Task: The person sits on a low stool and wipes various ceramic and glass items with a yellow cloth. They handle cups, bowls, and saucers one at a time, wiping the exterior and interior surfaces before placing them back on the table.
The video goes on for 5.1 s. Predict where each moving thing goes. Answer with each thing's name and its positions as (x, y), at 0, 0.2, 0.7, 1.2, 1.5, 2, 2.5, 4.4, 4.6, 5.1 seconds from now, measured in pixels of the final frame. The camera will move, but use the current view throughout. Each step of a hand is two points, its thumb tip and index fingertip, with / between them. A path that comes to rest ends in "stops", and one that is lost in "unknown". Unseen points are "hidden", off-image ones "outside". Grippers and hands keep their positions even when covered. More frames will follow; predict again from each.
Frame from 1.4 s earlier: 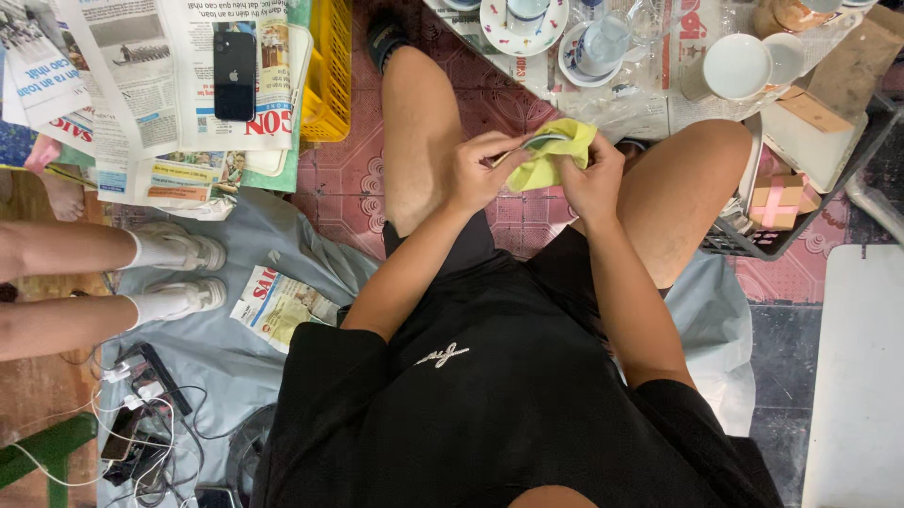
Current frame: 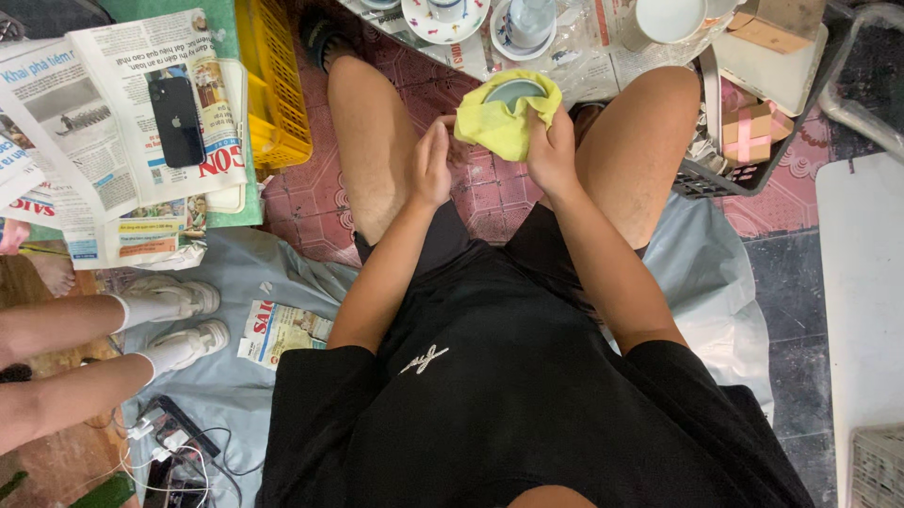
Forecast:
yellow cloth: (497, 124) (492, 133) (497, 154) (507, 120) (474, 135) (475, 136) (537, 135) (781, 3) (788, 7) (752, 14)
small pale blue saucer: (511, 97) (506, 103) (509, 123) (523, 96) (482, 116) (478, 125) (525, 135) outside stops
small white ceramic dish: (670, 13) (670, 13) (670, 13) (670, 13) (670, 13) (670, 13) (670, 13) (670, 13) (680, 14) outside
left hand: (438, 126)/(466, 123) (439, 125)/(466, 122) (443, 125)/(473, 127) (496, 173)/(486, 136) (482, 158)/(470, 133) (460, 133)/(472, 135) (517, 81)/(511, 79) outside (655, 73)/outside (663, 52)/outside
right hand: (529, 107)/(527, 88) (514, 118)/(520, 89) (509, 126)/(514, 113) (535, 101)/(521, 100) (494, 129)/(497, 105) (495, 136)/(494, 119) (561, 109)/(554, 94) (840, 25)/(842, 12) (845, 41)/(846, 26) (807, 14)/(790, 5)

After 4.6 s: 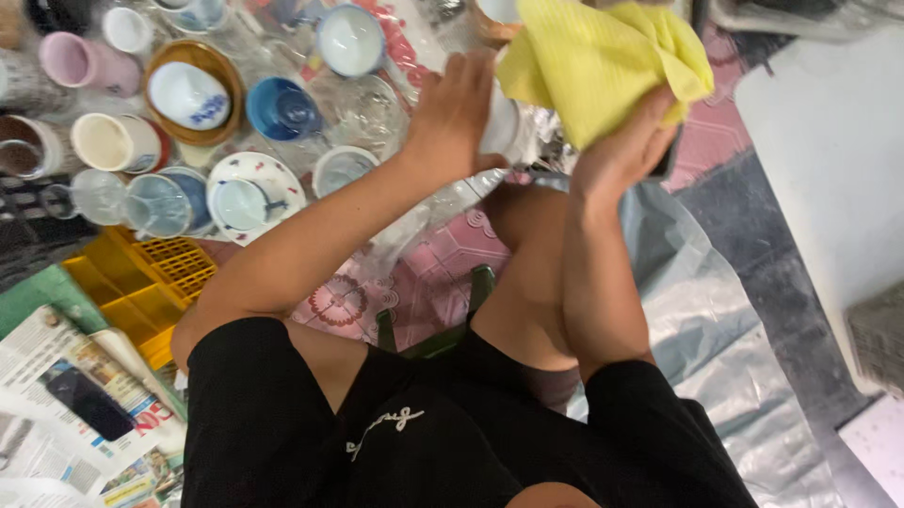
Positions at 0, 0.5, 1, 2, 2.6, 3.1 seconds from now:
yellow cloth: (602, 63) (570, 73) (308, 327) (295, 414) (327, 362) (315, 406)
small white ceramic dish: (493, 121) (492, 147) (350, 314) (327, 349) (350, 331) (299, 343)
left hand: (500, 167)/(486, 61) (490, 197)/(481, 88) (366, 343)/(318, 259) (307, 368)/(325, 310) (315, 326)/(334, 273) (264, 360)/(294, 295)
right hand: (670, 102)/(670, 63) (624, 66)/(606, 48) (388, 379)/(343, 333) (368, 468)/(307, 409) (348, 419)/(309, 345) (344, 451)/(287, 411)

